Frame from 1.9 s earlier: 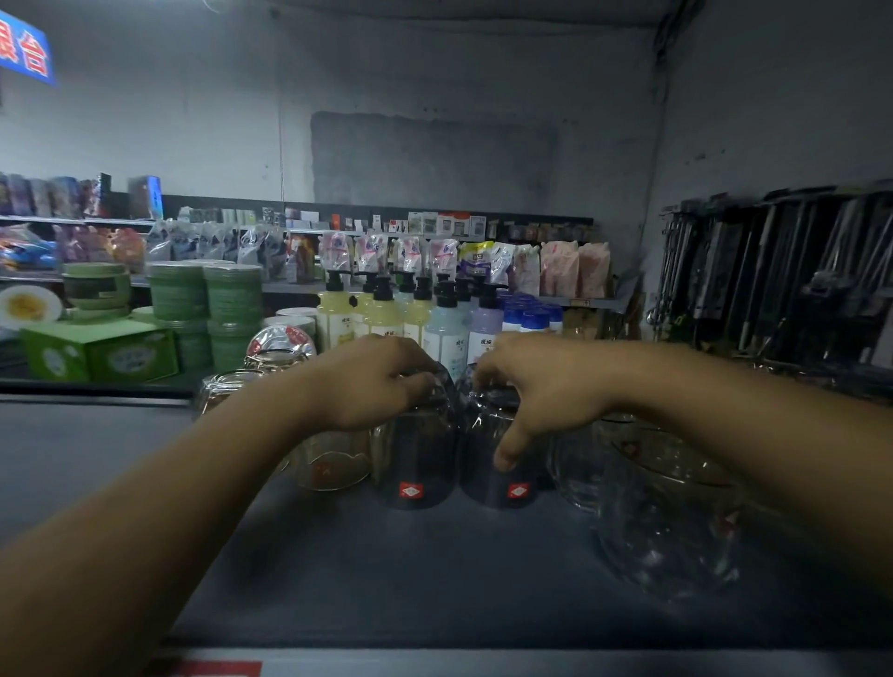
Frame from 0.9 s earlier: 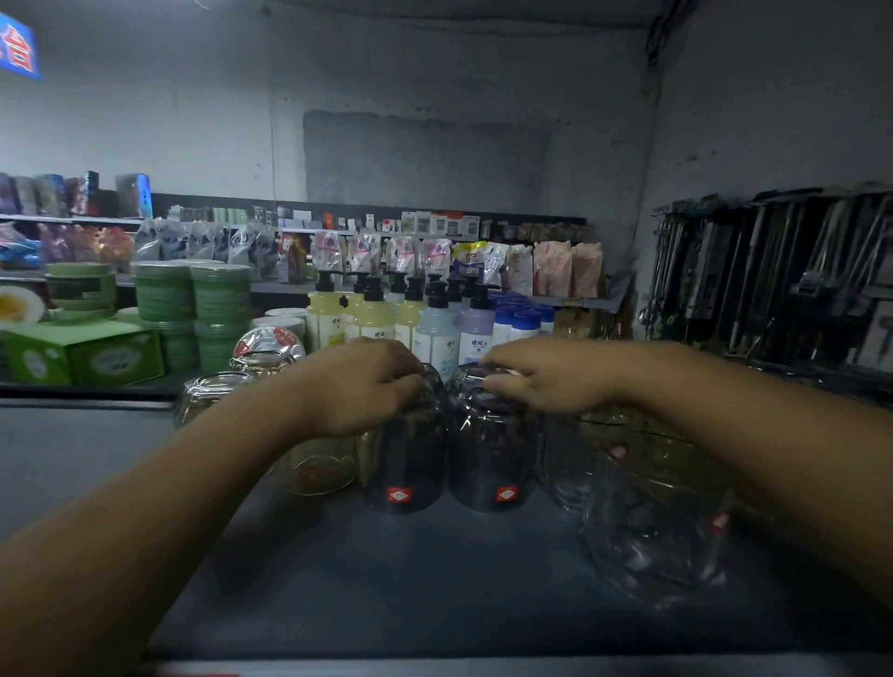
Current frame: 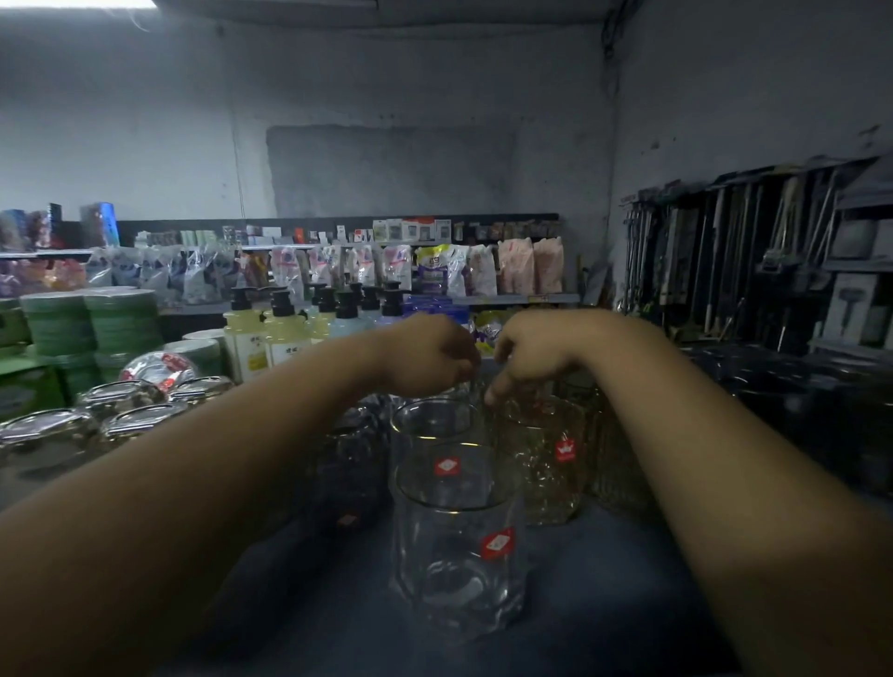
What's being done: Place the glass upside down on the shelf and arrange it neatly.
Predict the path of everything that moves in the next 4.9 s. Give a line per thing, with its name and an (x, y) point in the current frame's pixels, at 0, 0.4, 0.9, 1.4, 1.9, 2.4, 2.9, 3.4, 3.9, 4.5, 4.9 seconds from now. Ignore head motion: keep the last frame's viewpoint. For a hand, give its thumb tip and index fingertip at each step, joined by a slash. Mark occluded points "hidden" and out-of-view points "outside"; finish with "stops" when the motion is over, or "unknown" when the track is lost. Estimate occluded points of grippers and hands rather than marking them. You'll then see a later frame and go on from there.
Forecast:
amber diamond-textured glass: (509, 401) (513, 392) (494, 353) (470, 295) (511, 354) (516, 424) (511, 423) hidden hidden hidden hidden
clear gold-rimmed glass: (440, 451) (440, 451) (440, 451) (440, 451) (440, 451) (440, 451) (440, 451) (440, 451) (439, 448) (421, 343) (444, 401)
left hand: (472, 361)/(480, 361) (456, 365)/(471, 345) (524, 354)/(487, 284) (471, 290)/(446, 296) (452, 373)/(445, 372) (451, 377)/(445, 377) (452, 378)/(447, 379) (405, 407)/(434, 395) (421, 474)/(483, 406) (408, 395)/(367, 314) (372, 411)/(369, 393)
right hand: (484, 400)/(499, 377) (483, 388)/(504, 356) (461, 310)/(495, 268) (484, 264)/(464, 285) (484, 329)/(503, 302) (474, 399)/(496, 378) (470, 401)/(501, 383) (470, 387)/(452, 374) (490, 388)/(456, 398) (423, 317)/(428, 311) (418, 394)/(411, 342)

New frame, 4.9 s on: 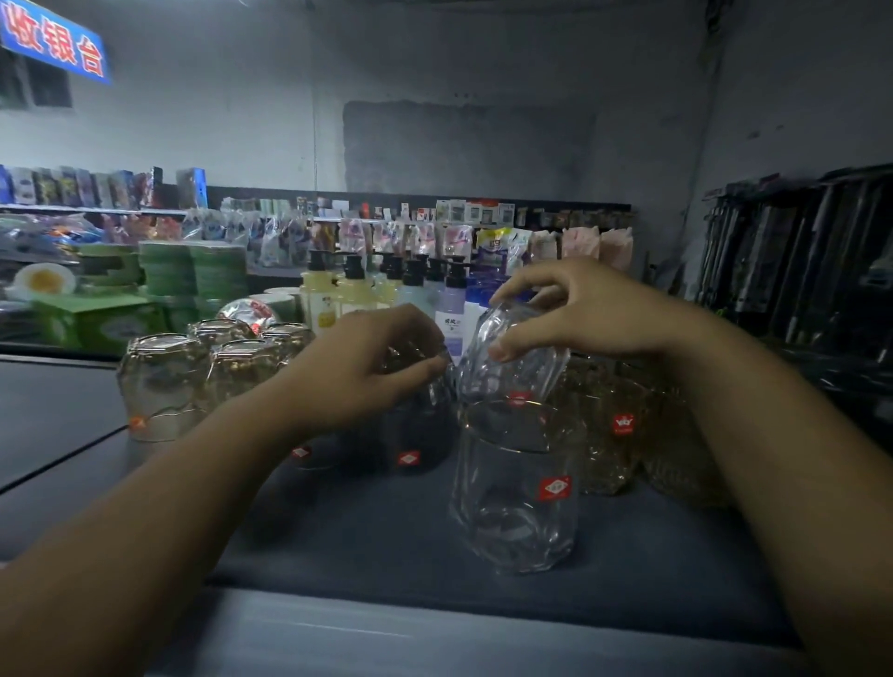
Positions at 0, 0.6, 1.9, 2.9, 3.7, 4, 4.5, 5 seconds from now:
clear gold-rimmed glass: (512, 360) (511, 402) hidden (499, 401) stops
clear gold-rimmed glass: (516, 484) (516, 484) (538, 438) (503, 478) (504, 478) (500, 477) (495, 486) (495, 486)
left hand: (442, 363)/(439, 348) (485, 364)/(478, 367) (425, 460)/(430, 474) (473, 532)/(460, 441) (473, 531)/(485, 473) (471, 540)/(485, 488) (656, 406)/(639, 372) (607, 402)/(604, 410)
right hand: (489, 350)/(484, 304) (469, 417)/(470, 363) (504, 414)/(546, 368) (493, 544)/(516, 464) (500, 541)/(504, 482) (490, 560)/(503, 488) (693, 460)/(681, 446) (675, 468)/(685, 475)

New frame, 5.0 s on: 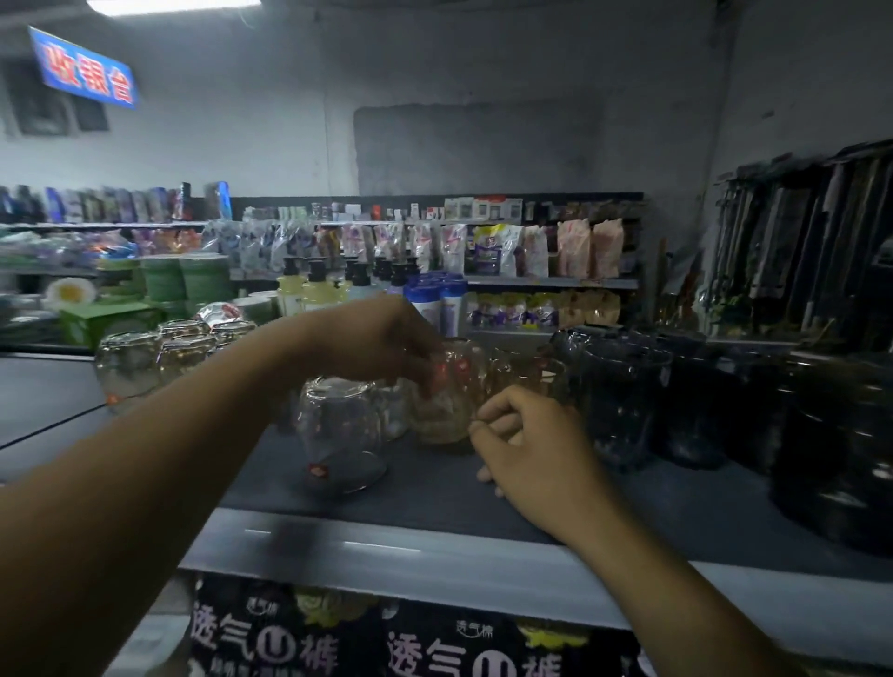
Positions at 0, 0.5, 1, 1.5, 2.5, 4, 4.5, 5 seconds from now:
amber diamond-textured glass: (446, 394) (442, 319) (448, 385) (440, 406) (448, 405) stops
amber ribbed glass: hidden hidden hidden hidden (512, 340) (521, 343) (523, 356) (519, 365)
left hand: (435, 373)/(435, 380) (393, 335)/(410, 338) (384, 357)/(392, 359) (386, 359)/(393, 365) (546, 358)/(532, 364) (466, 338)/(467, 345) (471, 340)/(477, 345) (473, 343)/(480, 346)
right hand: (473, 422)/(478, 426) (441, 304)/(469, 285) (406, 357)/(443, 333) (399, 395)/(426, 367) (577, 294)/(560, 301) (481, 334)/(499, 335) (485, 350)/(504, 354) (485, 348)/(502, 361)

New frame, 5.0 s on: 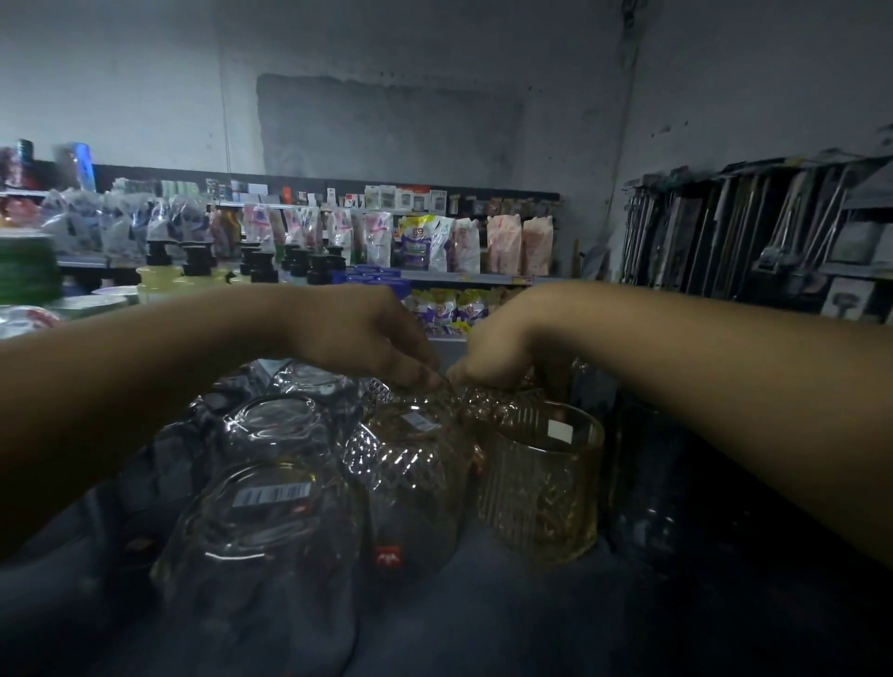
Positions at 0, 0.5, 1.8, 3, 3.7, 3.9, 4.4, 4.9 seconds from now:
amber ribbed glass: (540, 479) (540, 479) (549, 487) (538, 471) (525, 490) stops
left hand: (440, 378)/(446, 378) (440, 383)/(446, 377) (580, 472)/(560, 465) (416, 540)/(416, 417) (441, 399)/(418, 394) (437, 404)/(426, 397) (438, 402)/(437, 395) (716, 369)/(663, 337)
right hand: (452, 379)/(473, 395) (510, 398)/(482, 376) (664, 525)/(645, 520) (497, 524)/(548, 400) (526, 469)/(528, 402) (542, 418)/(492, 378) (518, 406)/(498, 416) (808, 345)/(745, 333)

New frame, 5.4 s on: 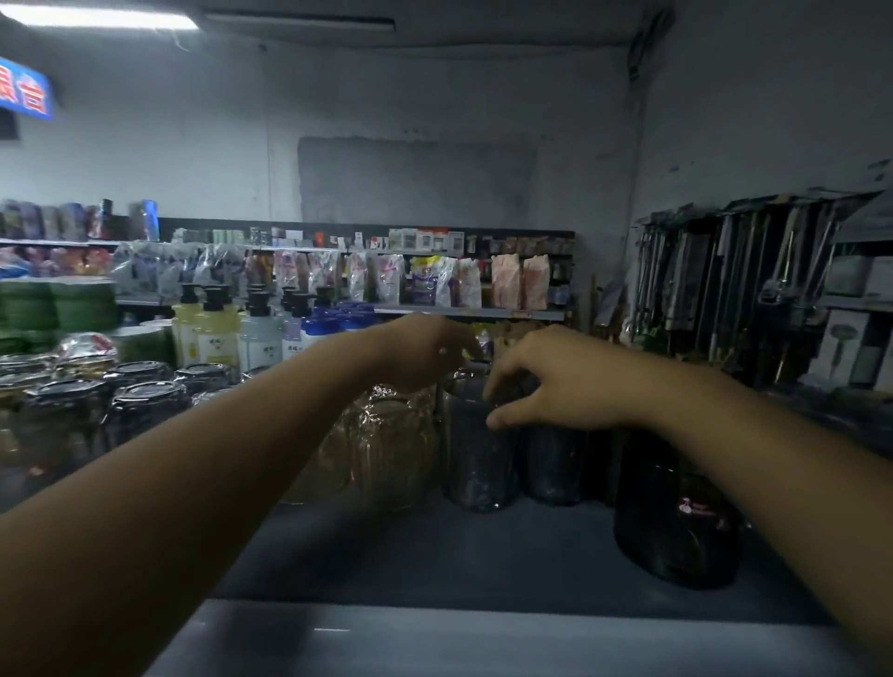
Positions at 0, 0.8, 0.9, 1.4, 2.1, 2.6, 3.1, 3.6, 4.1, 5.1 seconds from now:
smoky gray glass mug: (481, 444) (481, 444) (481, 444) (479, 451) (497, 385) (490, 399) (465, 440) (467, 444) stops
left hand: (461, 362)/(477, 357) (469, 376)/(482, 363) (475, 353)/(470, 354) (494, 434)/(489, 427) (463, 444)/(479, 432) (398, 450)/(407, 423) (402, 359)/(421, 343) (469, 358)/(468, 359) (472, 365)/(473, 365) (586, 369)/(534, 369)
right hand: (482, 423)/(481, 405) (471, 421)/(473, 421) (473, 424)/(472, 416) (534, 437)/(502, 408) (527, 372)/(505, 378) (451, 382)/(518, 325) (418, 421)/(479, 351) (421, 436)/(492, 375) (453, 442)/(493, 462) (602, 349)/(582, 353)

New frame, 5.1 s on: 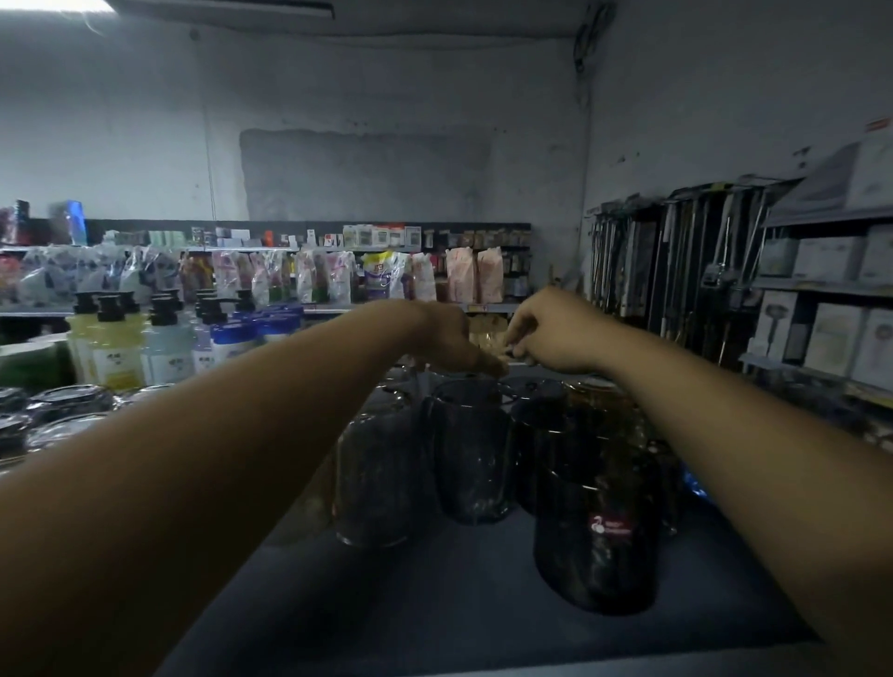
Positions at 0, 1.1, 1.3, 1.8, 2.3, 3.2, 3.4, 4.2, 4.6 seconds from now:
smoky gray glass mug: (467, 374) (432, 274) (450, 294) (448, 340) (450, 383) (455, 386) (454, 384) (454, 384) hidden
left hand: (509, 366)/(459, 368) (417, 252)/(416, 279) (405, 332)/(400, 342) (391, 362)/(401, 364) (397, 363)/(395, 369) (405, 366)/(407, 365) (405, 364)/(403, 367) (384, 385)/(390, 373) (510, 437)/(491, 369)
right hand: (526, 344)/(506, 349) (466, 240)/(452, 266) (460, 256)/(477, 276) (426, 313)/(466, 314) (417, 372)/(460, 352) (429, 375)/(460, 373) (427, 370)/(461, 374) (461, 382)/(452, 375) (501, 365)/(472, 361)

